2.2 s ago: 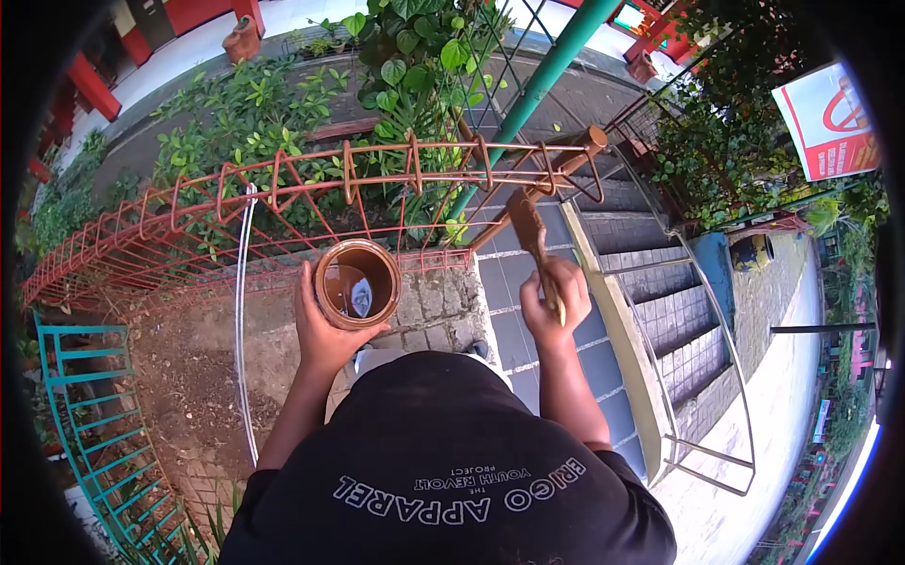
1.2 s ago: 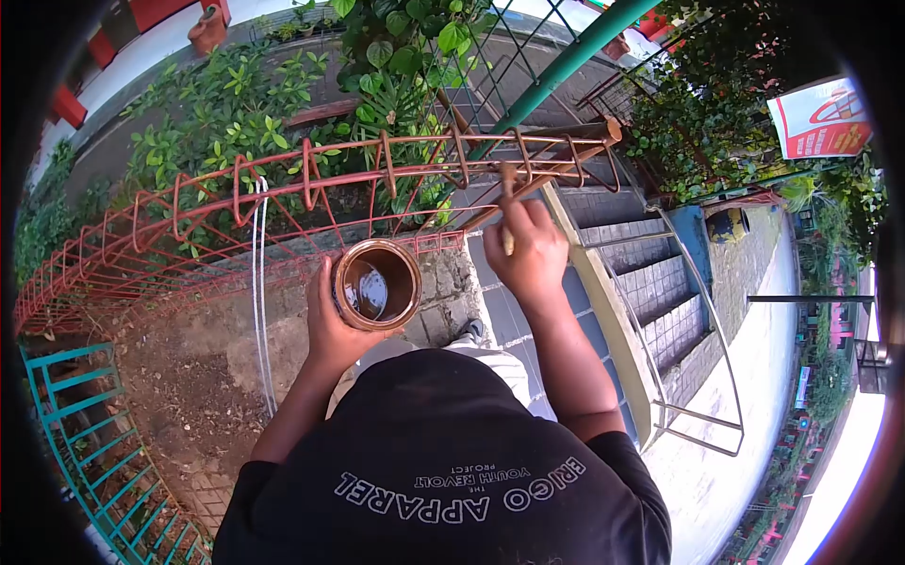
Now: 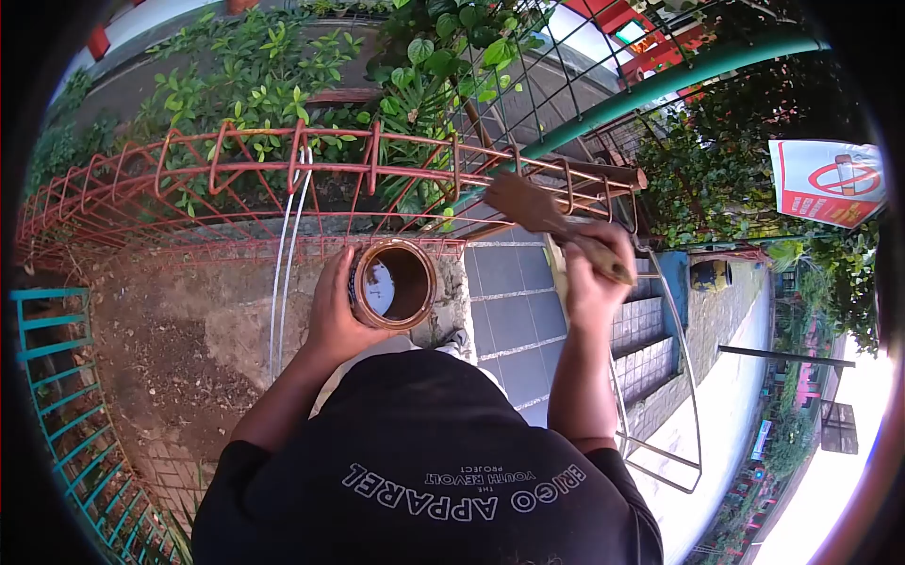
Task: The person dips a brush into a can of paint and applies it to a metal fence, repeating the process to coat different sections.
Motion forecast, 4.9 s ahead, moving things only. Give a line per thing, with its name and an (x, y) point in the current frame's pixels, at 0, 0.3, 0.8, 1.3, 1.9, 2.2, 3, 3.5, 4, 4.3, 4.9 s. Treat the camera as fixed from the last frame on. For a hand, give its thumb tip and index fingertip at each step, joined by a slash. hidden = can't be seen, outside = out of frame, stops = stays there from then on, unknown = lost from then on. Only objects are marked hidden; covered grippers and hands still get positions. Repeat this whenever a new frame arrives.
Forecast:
open can of brown paint: (392, 285) (371, 293) (355, 301) (355, 306) (377, 345) (389, 395) (264, 309) (281, 309) (306, 306) (316, 307) (347, 329)
wooden-handled paintbrush: (557, 226) (520, 209) (422, 211) (478, 132) (494, 122) (464, 129) (410, 130) (476, 133) (516, 132) (549, 151) (398, 348)
left hand: (401, 328)/(347, 246) (383, 335)/(321, 256) (369, 340)/(303, 267) (371, 350)/(300, 275) (411, 379)/(312, 339) (436, 416)/(324, 405) (305, 361)/(201, 289) (326, 359)/(216, 290) (345, 354)/(233, 293) (351, 357)/(240, 289) (371, 350)/(282, 311)
right hand: (567, 245)/(576, 230) (531, 226)/(536, 204) (417, 230)/(413, 203) (481, 138)/(488, 125) (500, 115)/(506, 101) (465, 124)/(475, 108) (415, 130)/(413, 106) (482, 133)/(486, 119) (536, 128)/(535, 119) (569, 149)/(570, 141) (402, 359)/(402, 334)

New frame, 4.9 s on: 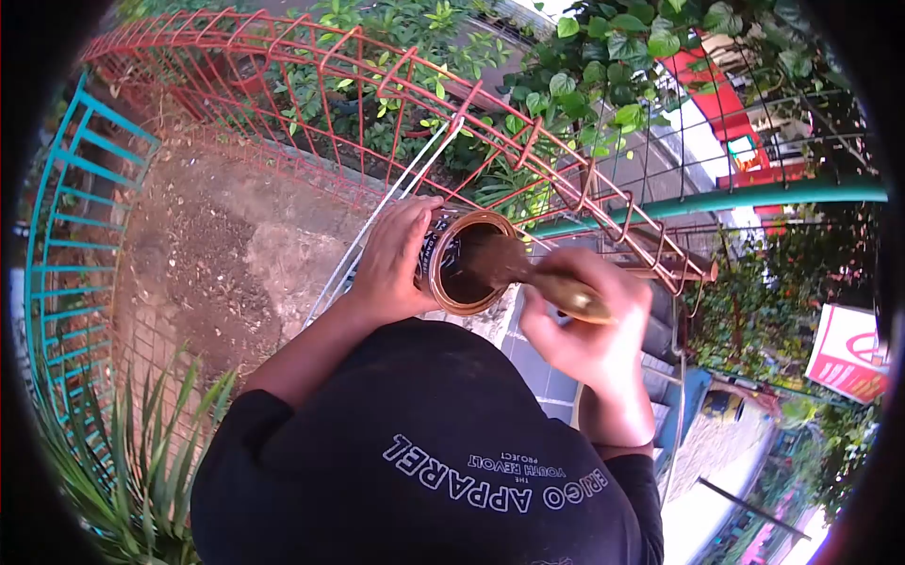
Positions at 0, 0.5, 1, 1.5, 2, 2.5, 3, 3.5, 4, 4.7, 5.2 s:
open can of brown paint: (464, 260) (462, 237) (477, 244) (435, 226) (411, 221) (404, 229) (397, 223) (389, 230) (365, 239) (328, 239) (324, 234)
wooden-handled paintbrush: (534, 280) (579, 255) (578, 260) (608, 187) (616, 194) (580, 211) (574, 188) (588, 128) (562, 71) (518, 82) (504, 77)
left hand: (461, 297)/(431, 207) (456, 272)/(433, 188) (472, 284)/(449, 195) (437, 269)/(387, 181) (416, 265)/(358, 181) (406, 273)/(352, 187) (401, 269)/(344, 184) (397, 271)/(334, 188) (381, 276)/(313, 204) (352, 272)/(275, 210) (347, 269)/(270, 207)
right hand: (532, 292)/(546, 268) (624, 256)/(617, 244) (620, 273)/(610, 270) (620, 195)/(628, 187) (629, 204)/(639, 199) (584, 231)/(596, 218) (585, 208)/(596, 200) (600, 123)/(608, 121) (564, 49)/(568, 61) (512, 60)/(514, 62) (485, 61)/(503, 62)

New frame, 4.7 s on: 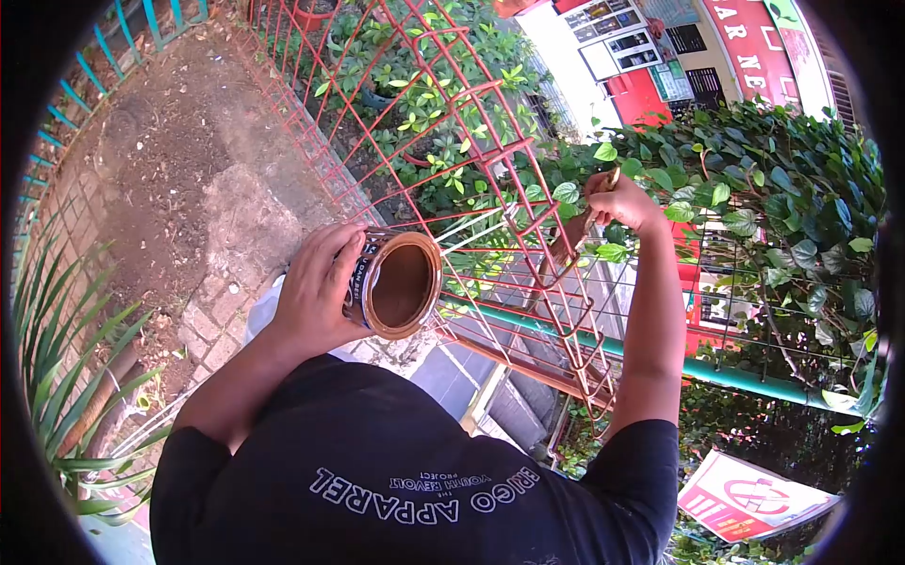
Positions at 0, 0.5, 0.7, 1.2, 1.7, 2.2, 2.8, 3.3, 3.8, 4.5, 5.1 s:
open can of brown paint: (393, 284) (392, 278) (389, 277) (403, 278) (405, 270) (420, 280) (453, 257) (453, 243) (460, 244) (467, 252) (475, 270)
wooden-handled paintbrush: (584, 219) (575, 207) (592, 200) (607, 280) (534, 342) (537, 320) (516, 316) (529, 312) (535, 336) (513, 326) (519, 361)
left hand: (385, 318)/(366, 230) (381, 312)/(364, 223) (378, 311)/(360, 221) (391, 312)/(375, 220) (395, 321)/(366, 206) (420, 341)/(387, 204) (430, 314)/(459, 181) (429, 304)/(455, 168) (436, 304)/(463, 172) (438, 307)/(479, 181) (438, 322)/(498, 204)
right hand: (593, 200)/(591, 201) (571, 185)/(581, 193) (585, 178)/(592, 186) (620, 289)/(625, 283) (524, 356)/(540, 351) (530, 332)/(536, 328) (515, 344)/(518, 334) (528, 335)/(528, 329) (516, 345)/(529, 343) (486, 345)/(506, 333) (503, 370)/(517, 369)

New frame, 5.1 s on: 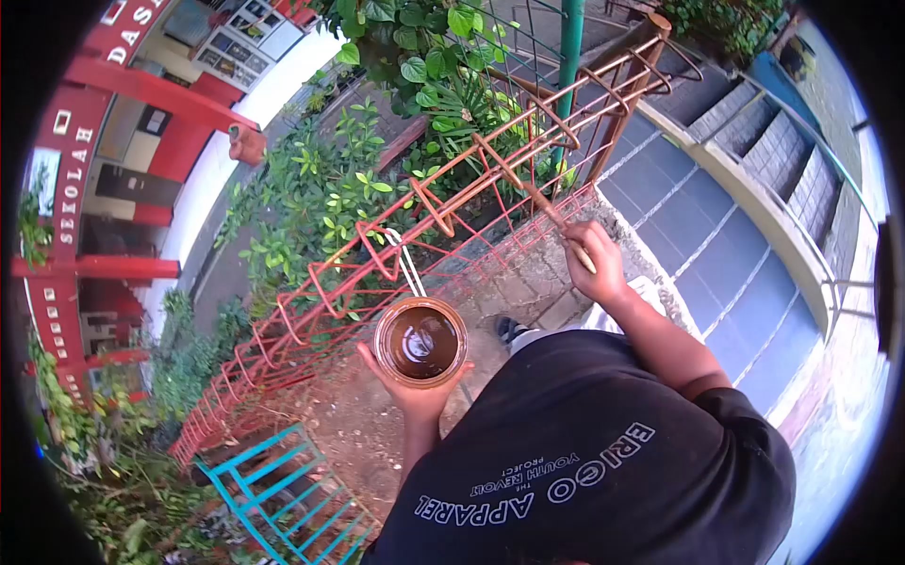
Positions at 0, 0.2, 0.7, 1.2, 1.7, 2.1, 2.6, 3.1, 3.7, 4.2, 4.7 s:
open can of brown paint: (420, 343) (440, 332) (496, 316) (446, 304) (457, 299) (466, 315) (462, 305) (475, 303) (478, 312) (487, 302) (468, 321)
wooden-handled paintbrush: (560, 226) (546, 215) (554, 195) (555, 187) (577, 192) (570, 173) (565, 190) (612, 162) (618, 180) (639, 110) (609, 68)
left hand: (473, 367)/(355, 342) (497, 350)/(374, 348) (561, 322)/(427, 347) (508, 334)/(374, 306) (521, 324)/(382, 309) (531, 336)/(388, 326) (525, 329)/(384, 306) (538, 331)/(395, 304) (539, 342)/(406, 314) (539, 334)/(416, 307) (522, 347)/(405, 328)
right hand: (570, 246)/(568, 235) (551, 225)/(548, 216) (573, 220)/(563, 200) (563, 201)/(565, 189) (595, 214)/(593, 202) (578, 201)/(577, 190) (576, 221)/(569, 209) (612, 173)/(615, 161) (626, 195)/(628, 181) (652, 119)/(652, 106) (626, 62)/(625, 48)

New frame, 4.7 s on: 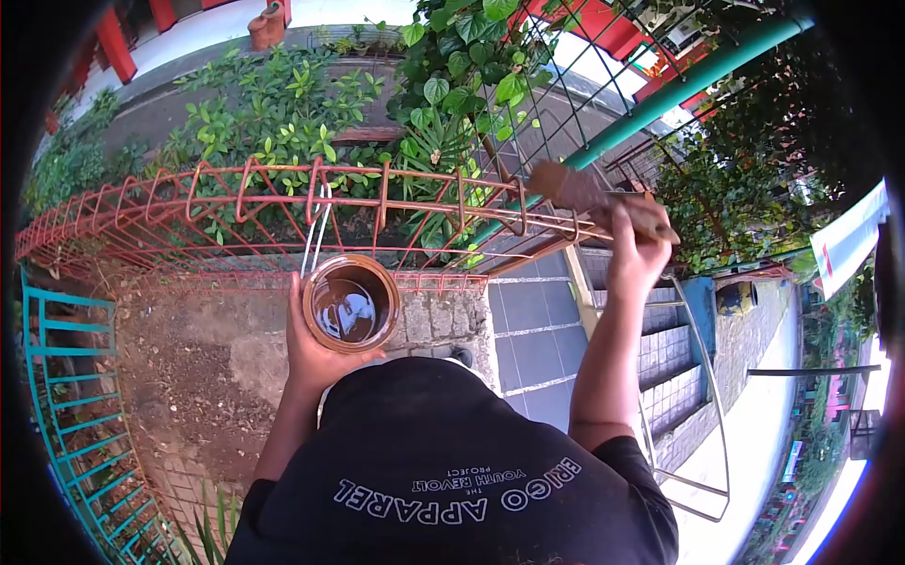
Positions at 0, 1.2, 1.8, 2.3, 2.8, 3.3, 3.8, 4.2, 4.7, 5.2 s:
open can of brown paint: (349, 304) (358, 328) (366, 325) (358, 305) (359, 292) (303, 301) (251, 311) (250, 314) (236, 315) (223, 316)
wooden-handled paintbrush: (600, 202) (406, 375) (424, 349) (477, 283) (497, 273) (510, 189) (420, 133) (433, 132) (440, 116) (443, 129)
left hand: (380, 355)/(292, 272) (365, 339)/(304, 304) (388, 345)/(294, 319) (389, 337)/(300, 291) (388, 326)/(292, 276) (335, 333)/(223, 280) (287, 335)/(177, 306) (287, 341)/(177, 309) unknown
right hand: (614, 208)/(621, 199) (445, 407)/(419, 395) (453, 365)/(428, 351) (518, 285)/(513, 264) (543, 280)/(539, 256) (556, 204)/(555, 185) (435, 124)/(446, 114) (444, 125)/(453, 111) (453, 105)/(453, 95) (462, 107)/(464, 101)

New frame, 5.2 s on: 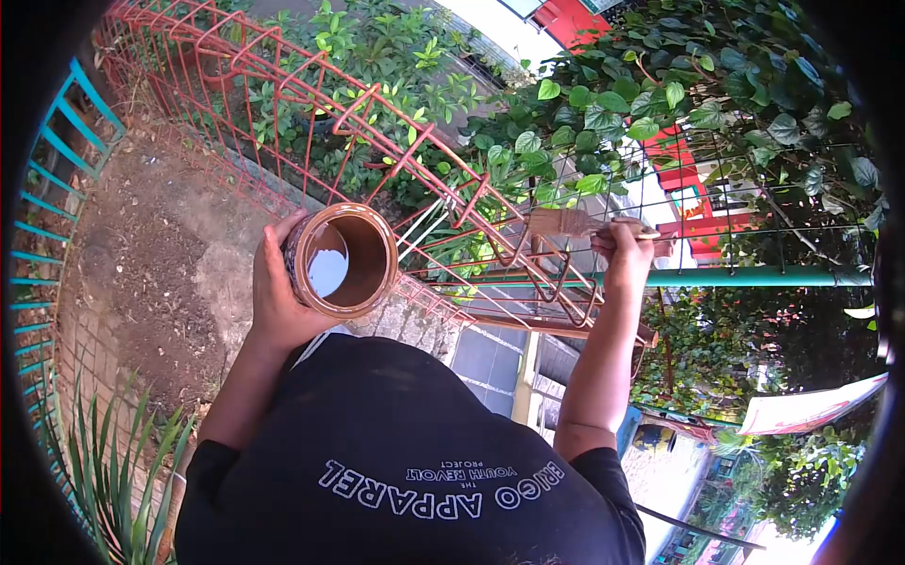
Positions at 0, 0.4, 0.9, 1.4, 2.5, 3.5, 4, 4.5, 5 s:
open can of brown paint: (351, 266) (337, 259) (326, 262) (298, 272) (276, 265) (259, 264) (252, 262) (276, 251) (283, 288)
wooden-handled paintbrush: (590, 226) (577, 208) (546, 180) (502, 180) (503, 161) (527, 158) (585, 157) (556, 228) (541, 261)
right hand: (615, 223)/(616, 219) (594, 204)/(597, 196) (554, 163)/(557, 164) (506, 168)/(508, 168) (497, 150)/(507, 158) (523, 134)/(529, 141) (609, 140)/(609, 133) (577, 242)/(587, 237) (539, 274)/(547, 259)

